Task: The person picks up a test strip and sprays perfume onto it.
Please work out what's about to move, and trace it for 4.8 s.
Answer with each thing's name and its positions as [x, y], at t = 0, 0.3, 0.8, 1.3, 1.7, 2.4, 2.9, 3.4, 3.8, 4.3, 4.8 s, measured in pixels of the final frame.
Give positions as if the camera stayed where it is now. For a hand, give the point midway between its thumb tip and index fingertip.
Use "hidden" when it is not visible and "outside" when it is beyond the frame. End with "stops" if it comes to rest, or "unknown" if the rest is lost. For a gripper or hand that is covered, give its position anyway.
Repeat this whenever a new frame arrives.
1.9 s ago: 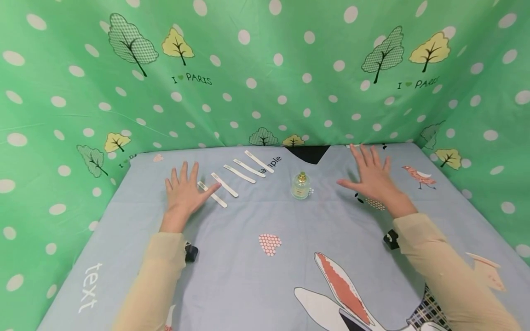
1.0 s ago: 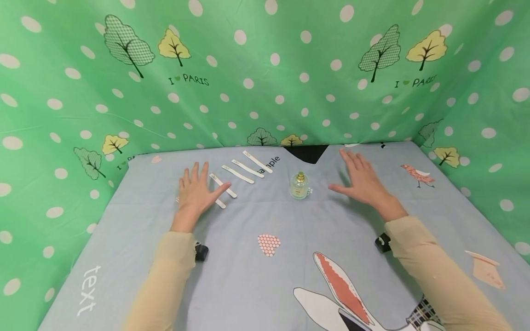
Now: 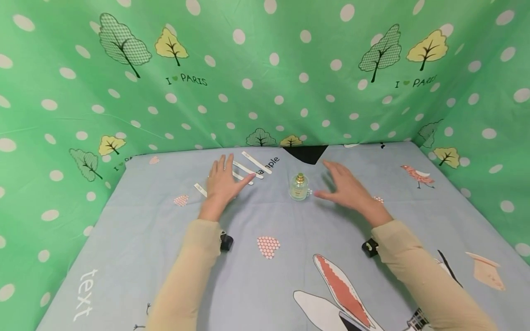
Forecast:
white paper test strip: [257, 163] [257, 163] [257, 163] [257, 163] [257, 163] [258, 162] [261, 159] [262, 157] [260, 151] [257, 150] [253, 147]

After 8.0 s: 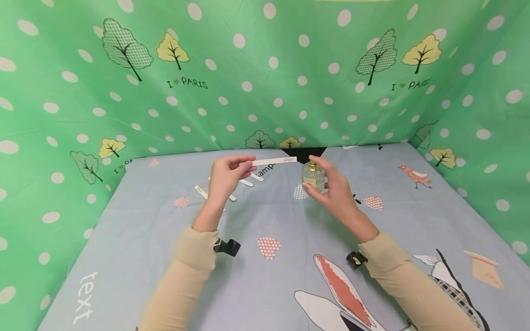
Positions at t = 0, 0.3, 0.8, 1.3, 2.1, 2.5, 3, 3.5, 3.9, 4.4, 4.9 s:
white paper test strip: [272, 162] [280, 159] [285, 160] [282, 159] [274, 159] [268, 159] [262, 159] [252, 159] [234, 157] [217, 156] [203, 158]
left hand: [249, 160] [258, 159] [263, 159] [261, 158] [252, 158] [247, 158] [239, 159] [229, 159] [212, 158] [194, 159] [179, 160]

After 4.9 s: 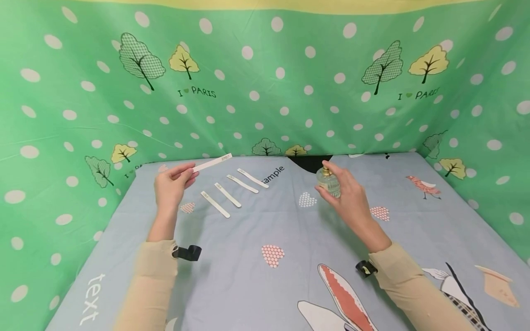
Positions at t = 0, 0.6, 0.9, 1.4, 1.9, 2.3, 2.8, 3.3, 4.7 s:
white paper test strip: [210, 164] [192, 168] [183, 170] [179, 174] [179, 175] [177, 184] [173, 187] [174, 191] [174, 197]
left hand: [187, 166] [171, 171] [163, 173] [158, 179] [153, 185] [150, 193] [149, 198] [150, 203] [149, 197]

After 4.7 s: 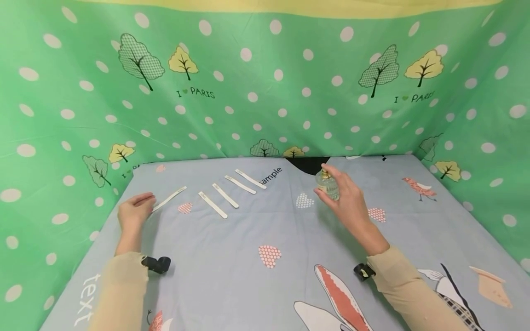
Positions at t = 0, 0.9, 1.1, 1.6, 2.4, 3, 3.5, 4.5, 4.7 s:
left hand: [147, 197] [163, 193] [166, 193] [175, 193] [192, 190] [207, 186] [228, 182] [257, 186] [258, 186]

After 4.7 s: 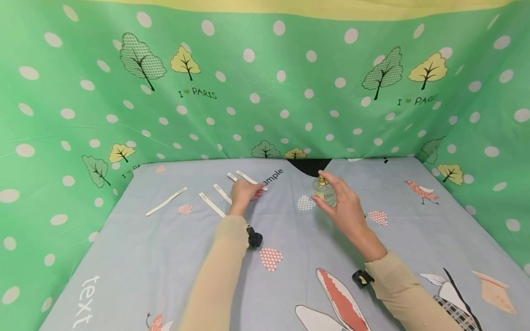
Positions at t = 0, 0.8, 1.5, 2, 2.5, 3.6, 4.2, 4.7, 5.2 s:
white paper test strip: [213, 206] [213, 206] [213, 206] [213, 206] [213, 206] [215, 201] [226, 197] [237, 182] [267, 182]
left hand: [259, 188] [257, 178] [259, 180] [251, 178] [215, 209] [215, 220] [211, 217] [221, 196] [239, 187]

